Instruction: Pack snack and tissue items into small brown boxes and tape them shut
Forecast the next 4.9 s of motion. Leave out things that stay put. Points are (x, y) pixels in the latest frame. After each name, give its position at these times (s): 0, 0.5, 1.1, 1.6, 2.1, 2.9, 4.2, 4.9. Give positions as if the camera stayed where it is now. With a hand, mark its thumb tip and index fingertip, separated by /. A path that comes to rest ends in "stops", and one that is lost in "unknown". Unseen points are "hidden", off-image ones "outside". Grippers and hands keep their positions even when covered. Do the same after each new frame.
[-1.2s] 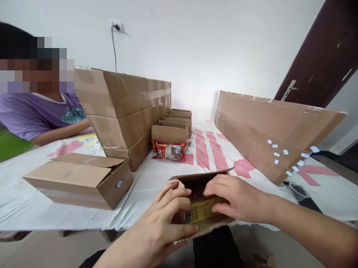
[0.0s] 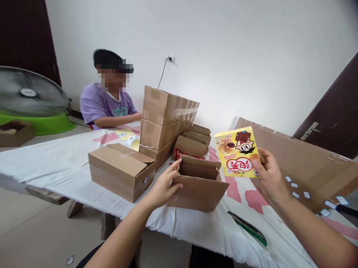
small brown cardboard box: (199, 186) (182, 174) (179, 178) (179, 178) (179, 178) (196, 163) (186, 147) (186, 147)
yellow snack box: (238, 153) (216, 181) (192, 167) (184, 162) (184, 172) (209, 182) (184, 179) (184, 173)
left hand: (181, 184)/(181, 183) (176, 173)/(177, 165) (183, 172)/(182, 161) (177, 167)/(175, 163) (178, 175)/(174, 170) (193, 192)/(189, 183) (179, 185)/(180, 186) (180, 189)/(181, 184)
right hand: (253, 158)/(255, 149) (228, 187)/(230, 171) (210, 167)/(216, 159) (199, 182)/(202, 180) (195, 194)/(197, 191) (207, 192)/(208, 186) (195, 196)/(194, 195) (187, 201)/(184, 192)

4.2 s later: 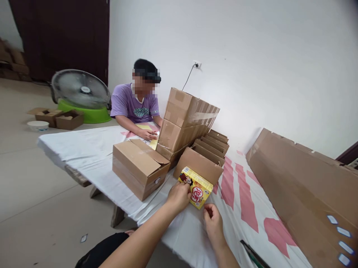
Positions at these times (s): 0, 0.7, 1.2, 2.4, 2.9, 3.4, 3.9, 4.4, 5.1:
yellow snack box: (195, 187) (195, 180) (194, 174) (199, 167) stops
small brown cardboard box: (140, 168) (140, 168) (140, 168) (139, 169) (167, 191) (188, 204) (189, 202) (188, 202) (191, 200)
small blue-edged white label: (157, 182) (157, 182) hidden hidden hidden hidden hidden hidden (244, 242)
left hand: (189, 193)/(189, 194) (189, 198)/(191, 192) (187, 195)/(189, 181) (196, 195)/(201, 197) (201, 202)/(209, 199) (221, 216)/(219, 200) (219, 215)/(220, 200) (219, 215)/(221, 200) (221, 216)/(224, 205)
right hand: (204, 209)/(203, 208) (195, 214)/(193, 202) (191, 189)/(191, 178) (141, 188)/(170, 161) unknown

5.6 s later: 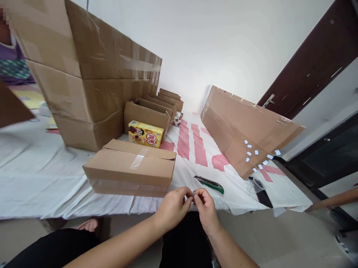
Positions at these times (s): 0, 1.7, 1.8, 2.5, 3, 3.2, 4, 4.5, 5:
small brown cardboard box: (131, 169) (131, 169) (131, 169) (131, 169) (131, 169) (131, 169) (137, 173) (142, 173) (147, 176)
green utility knife: (210, 184) (210, 184) (210, 184) (210, 184) (210, 184) (210, 184) (200, 181) (199, 168) (117, 146)
small blue-edged white label: (192, 196) (193, 193) (194, 192) (191, 191) (199, 184) (202, 182) (219, 168) stops
left hand: (190, 198)/(192, 199) (188, 195)/(190, 200) (189, 195)/(191, 199) (190, 192)/(189, 196) (188, 197)/(190, 199) (187, 198)/(190, 200) (121, 155)/(135, 152) (110, 152)/(125, 145) (110, 157)/(128, 143)
right hand: (194, 195)/(193, 197) (223, 167)/(224, 168) (214, 172)/(212, 173) (191, 195)/(192, 194) (225, 146)/(227, 145) (235, 141)/(237, 139) (202, 184)/(197, 178) (199, 167)/(195, 165) (136, 149)/(122, 144)

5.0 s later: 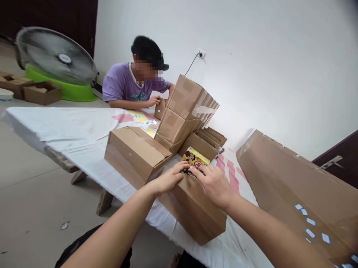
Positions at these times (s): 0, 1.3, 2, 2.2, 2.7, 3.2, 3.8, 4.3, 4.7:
green utility knife: (201, 175) (249, 231) (252, 248) stops
strip of clear tape: (203, 188) (203, 188) (203, 188) hidden hidden hidden (206, 186) (208, 186) (210, 187)
right hand: (200, 177)/(192, 168) (252, 234)/(238, 218) (229, 190)/(225, 187) (207, 190)/(205, 182) (205, 190)/(207, 184) (209, 184)/(204, 180) (210, 184)/(206, 186) (212, 184)/(209, 187) (214, 185)/(212, 183)

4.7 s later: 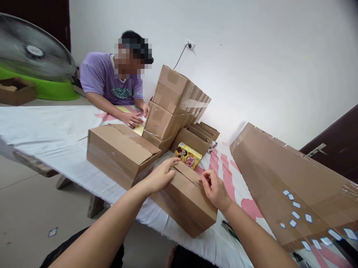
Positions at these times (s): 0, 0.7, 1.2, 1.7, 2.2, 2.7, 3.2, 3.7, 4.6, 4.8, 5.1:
strip of clear tape: (199, 181) (196, 186) (191, 188) (190, 189) (190, 190) (189, 190) (188, 191) (188, 194) (223, 188) (244, 222) outside
left hand: (172, 172)/(181, 161) (180, 167)/(180, 163) stops
right hand: (204, 178)/(202, 177) (199, 191)/(199, 183) (192, 189)/(193, 185) (192, 189)/(195, 188) (191, 188)/(194, 188) (190, 188)/(195, 189) (190, 189)/(194, 191) (194, 193)/(190, 198) (226, 187)/(233, 187) (248, 221)/(254, 221) (265, 266)/outside

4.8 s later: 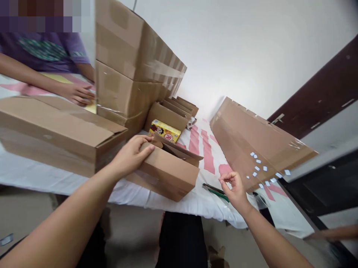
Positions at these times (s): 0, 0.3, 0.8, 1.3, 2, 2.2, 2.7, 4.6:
small brown cardboard box: (164, 167) (166, 167) (166, 166) (166, 166) (166, 166) (166, 166) (166, 165) (179, 176)
strip of clear tape: (219, 181) (231, 208) (232, 206) (226, 212) (227, 209) (226, 209) (224, 208) hidden
left hand: (154, 145)/(153, 141) (154, 145)/(153, 141) (154, 145)/(152, 141) (154, 145)/(152, 140) (153, 145)/(151, 140) (154, 145)/(152, 140) (154, 145)/(152, 140) (162, 160)/(155, 165)
right hand: (222, 180)/(227, 178) (234, 206)/(238, 206) (235, 206)/(236, 207) (230, 219)/(228, 216) (229, 210)/(229, 214) (228, 210)/(231, 217) (229, 214)/(225, 206) (227, 229)/(222, 225)

